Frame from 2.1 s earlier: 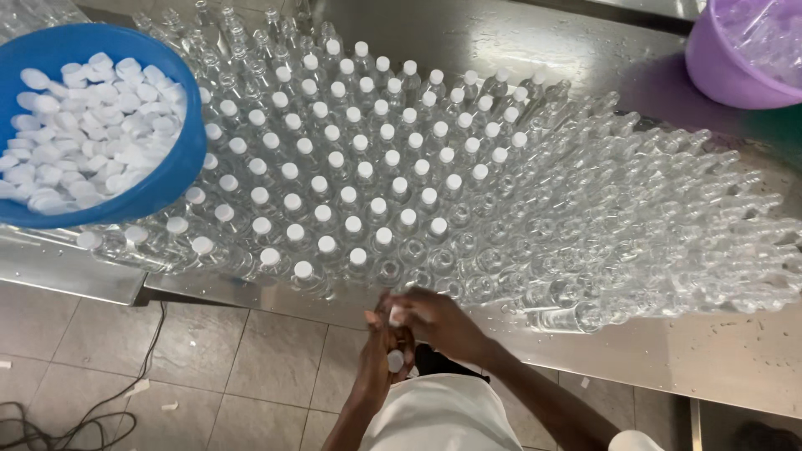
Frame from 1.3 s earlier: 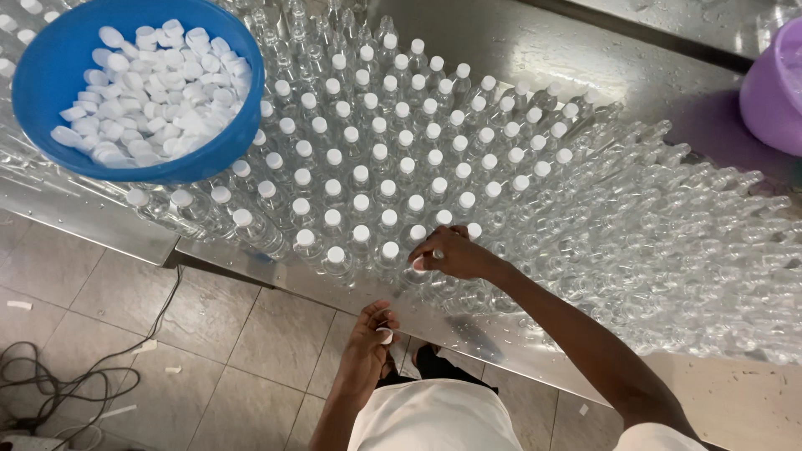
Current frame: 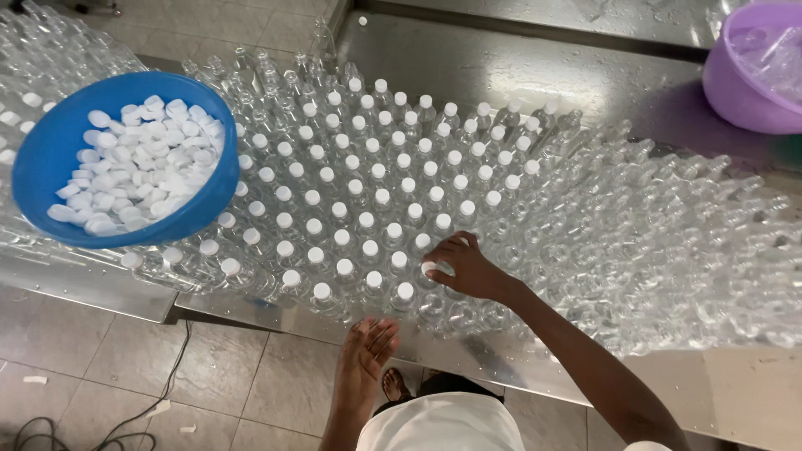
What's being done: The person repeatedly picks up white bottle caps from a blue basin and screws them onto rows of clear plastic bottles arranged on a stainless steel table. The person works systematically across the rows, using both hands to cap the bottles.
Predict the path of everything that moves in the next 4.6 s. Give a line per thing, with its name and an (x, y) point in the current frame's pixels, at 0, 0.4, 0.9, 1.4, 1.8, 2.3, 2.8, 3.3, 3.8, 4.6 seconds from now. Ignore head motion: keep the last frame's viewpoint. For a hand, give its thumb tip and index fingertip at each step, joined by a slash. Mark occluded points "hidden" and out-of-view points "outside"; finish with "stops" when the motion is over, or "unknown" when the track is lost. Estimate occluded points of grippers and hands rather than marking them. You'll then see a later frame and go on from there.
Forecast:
handful of white caps: hidden hidden hidden hidden hidden (139, 140) (192, 136) (261, 175) (302, 196) (350, 219)
left hand: (359, 330)/(371, 323) (277, 323)/(291, 313) (103, 201)/(87, 181) (202, 208)/(214, 167) (211, 214)/(221, 184) (160, 155)/(158, 139) (184, 113)/(185, 107) (254, 151)/(268, 150) (294, 179)/(310, 174) (352, 202)/(359, 202)
right hand: (428, 274)/(424, 263) (424, 274)/(421, 273) (433, 281)/(426, 277) (471, 288)/(468, 266) (484, 311)/(483, 293) (428, 313)/(426, 296) (192, 185)/(190, 151) (249, 172)/(246, 151) (287, 195)/(297, 163) (403, 236)/(414, 219)

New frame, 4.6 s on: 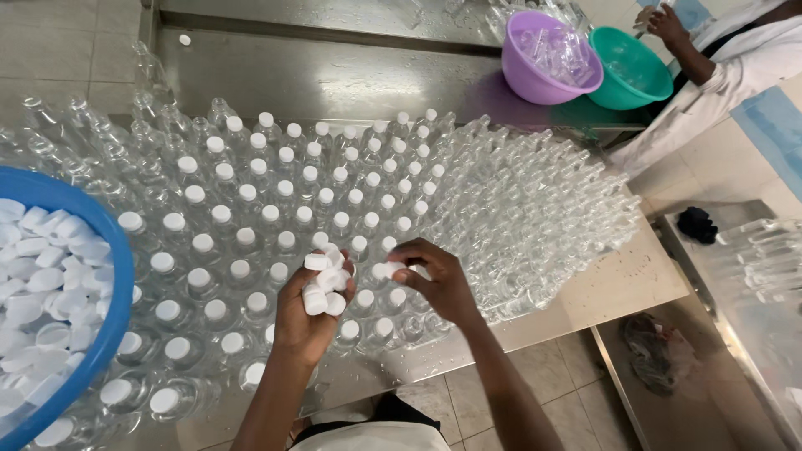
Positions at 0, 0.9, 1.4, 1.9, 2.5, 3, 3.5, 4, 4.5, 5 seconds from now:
blue basin of white caps: (38, 307) (38, 307) (38, 307) outside (233, 257) (310, 259) stops
handful of white caps: (326, 281) (399, 324) (365, 375) outside outside (435, 376) (510, 351) (473, 391) (446, 415) (452, 396)
white bottle cap: (393, 269) (418, 249) (418, 250) hidden hidden hidden (419, 250) stops
white bottle cap: hidden hidden hidden hidden hidden hidden (502, 320) (416, 295) (419, 300) (436, 304)
left hand: (322, 262)/(326, 259) (383, 315)/(382, 305) (349, 370)/(344, 355) outside outside/(283, 446) (429, 363)/(426, 347) (502, 333)/(495, 328) (463, 379)/(458, 372) (437, 401)/(431, 393) (437, 377)/(440, 362)
right hand: (389, 277)/(390, 257) (417, 247)/(405, 253) (415, 246)/(408, 251) (92, 261)/(118, 254) (337, 231)/(327, 228) (452, 277)/(434, 239) (500, 318)/(481, 316) (413, 305)/(400, 294) (413, 300)/(406, 300) (466, 376)/(443, 363)

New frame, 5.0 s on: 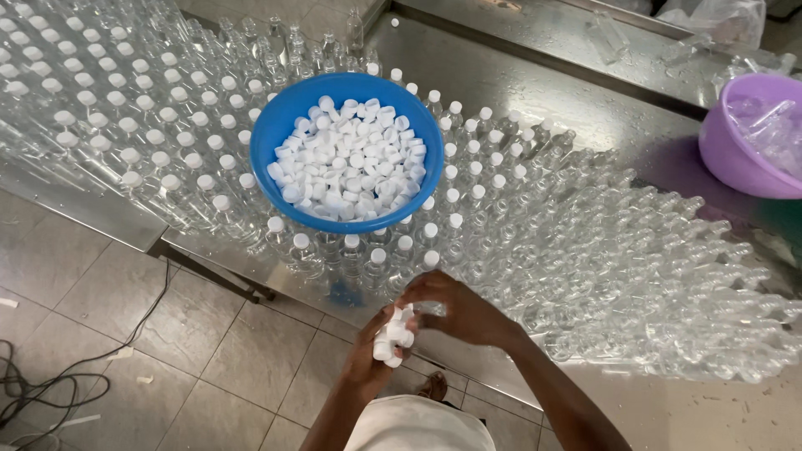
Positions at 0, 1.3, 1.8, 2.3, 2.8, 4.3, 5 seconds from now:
handful of white caps: (393, 336) (368, 336) (366, 338) (379, 347) (404, 335) (427, 316) (448, 328)
left hand: (390, 309)/(404, 305) (359, 312)/(370, 309) (357, 313)/(368, 309) (376, 315)/(389, 313) (392, 306)/(412, 307) (423, 294)/(430, 292) (450, 307)/(452, 301)
right hand: (409, 321)/(400, 300) (403, 287)/(402, 269) (400, 270)/(398, 274) (383, 335)/(378, 305) (414, 311)/(406, 296) (451, 254)/(447, 242) (485, 224)/(495, 216)

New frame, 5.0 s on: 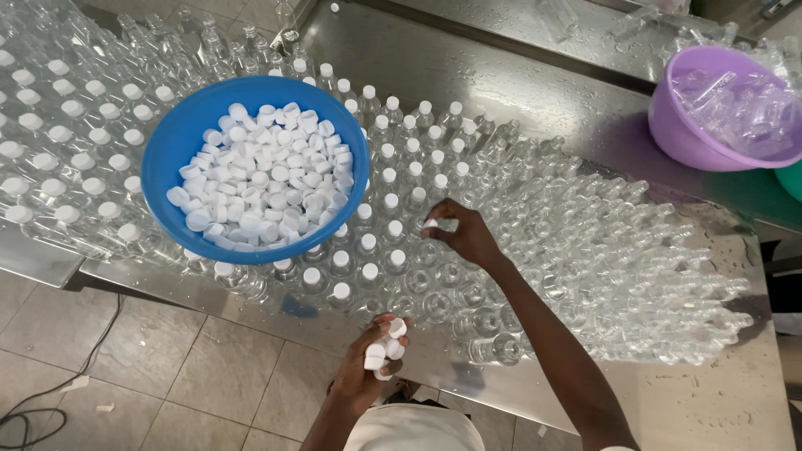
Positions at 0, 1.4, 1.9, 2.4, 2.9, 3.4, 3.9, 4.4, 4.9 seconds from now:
handful of white caps: (386, 350) (377, 334) (396, 342) (406, 346) (386, 345) (386, 341) (414, 347) (419, 343) (408, 342)
white bottle cap: hidden hidden (403, 312) (418, 282) (441, 204) stops
white bottle cap: hidden hidden hidden hidden hidden hidden (414, 313) (473, 204) (466, 195)
left hand: (387, 326)/(390, 319) (374, 308)/(381, 295) (391, 310)/(403, 300) (406, 314)/(411, 301) (384, 312)/(390, 304) (381, 311)/(394, 298) (401, 299)/(431, 310) (410, 301)/(436, 307) (398, 307)/(411, 320)
right hand: (423, 233)/(432, 223) (419, 214)/(411, 218) (410, 319)/(397, 302) (422, 286)/(409, 272) (437, 205)/(439, 205) (438, 204)/(431, 203) (412, 322)/(405, 311) (464, 208)/(460, 200) (463, 199)/(457, 195)

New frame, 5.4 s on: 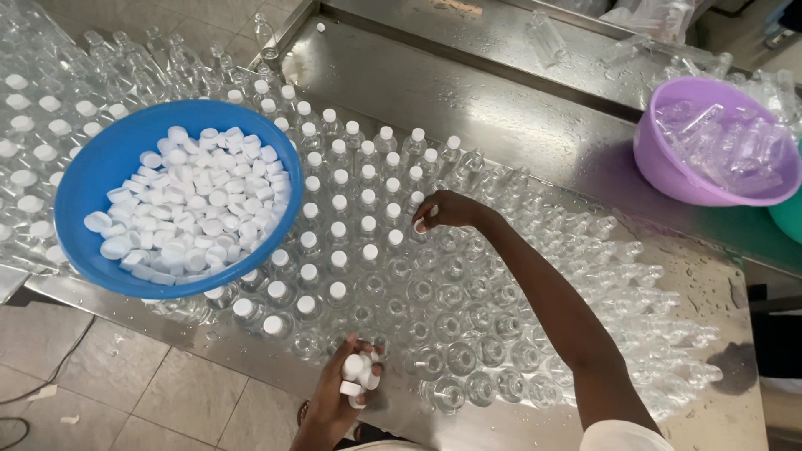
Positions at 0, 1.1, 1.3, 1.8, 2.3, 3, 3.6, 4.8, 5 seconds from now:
handful of white caps: (360, 376) (345, 393) (347, 384) (347, 375) (363, 368) (390, 340) (376, 358) (299, 358) (322, 321)
white bottle cap: hidden (347, 370) (358, 354) (446, 212) stops
white bottle cap: hidden hidden hidden hidden hidden (402, 315) (449, 232) (441, 184) (439, 182)
left hand: (350, 339)/(367, 354) (339, 341)/(377, 344) (338, 338)/(376, 338) (351, 334)/(368, 330) (363, 334)/(381, 334) (395, 306)/(418, 301) (382, 321)/(404, 313) (293, 325)/(305, 315) (315, 291)/(337, 280)
right hand: (420, 231)/(413, 226) (338, 382)/(340, 365) (357, 365)/(362, 342) (438, 221)/(444, 203) (441, 212)/(436, 209) (422, 294)/(410, 276) (447, 242)/(452, 227) (437, 189)/(434, 186) (435, 185)/(432, 183)

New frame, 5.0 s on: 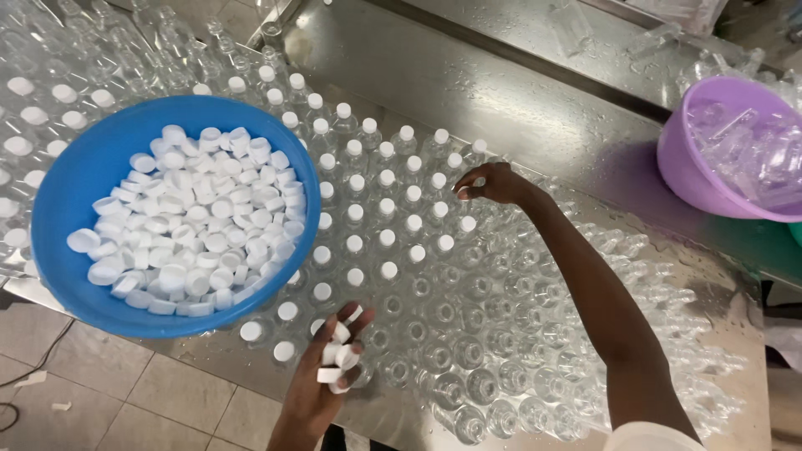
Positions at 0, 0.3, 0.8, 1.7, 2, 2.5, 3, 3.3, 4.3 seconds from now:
handful of white caps: (338, 356) (370, 349) (387, 375) (297, 385) (274, 388) (321, 382) (322, 444) (276, 439) (296, 406)
white bottle cap: hidden (372, 319) (431, 284) (503, 165) (497, 160) hidden hidden hidden hidden
white bottle cap: hidden hidden hidden hidden hidden (330, 366) (328, 434) (323, 369) (315, 365)
white bottle cap: hidden hidden hidden hidden hidden hidden hidden (282, 428) (296, 406)
left hand: (331, 323)/(354, 307) (361, 307)/(393, 302) (381, 328)/(414, 320) unknown
right hand: (458, 197)/(454, 193) (420, 256)/(411, 240) (438, 296)/(430, 272) (510, 158)/(499, 159) (501, 154)/(494, 156) (442, 252)/(436, 239) (323, 445)/(327, 418) (319, 377)/(326, 360) (312, 366)/(306, 362)

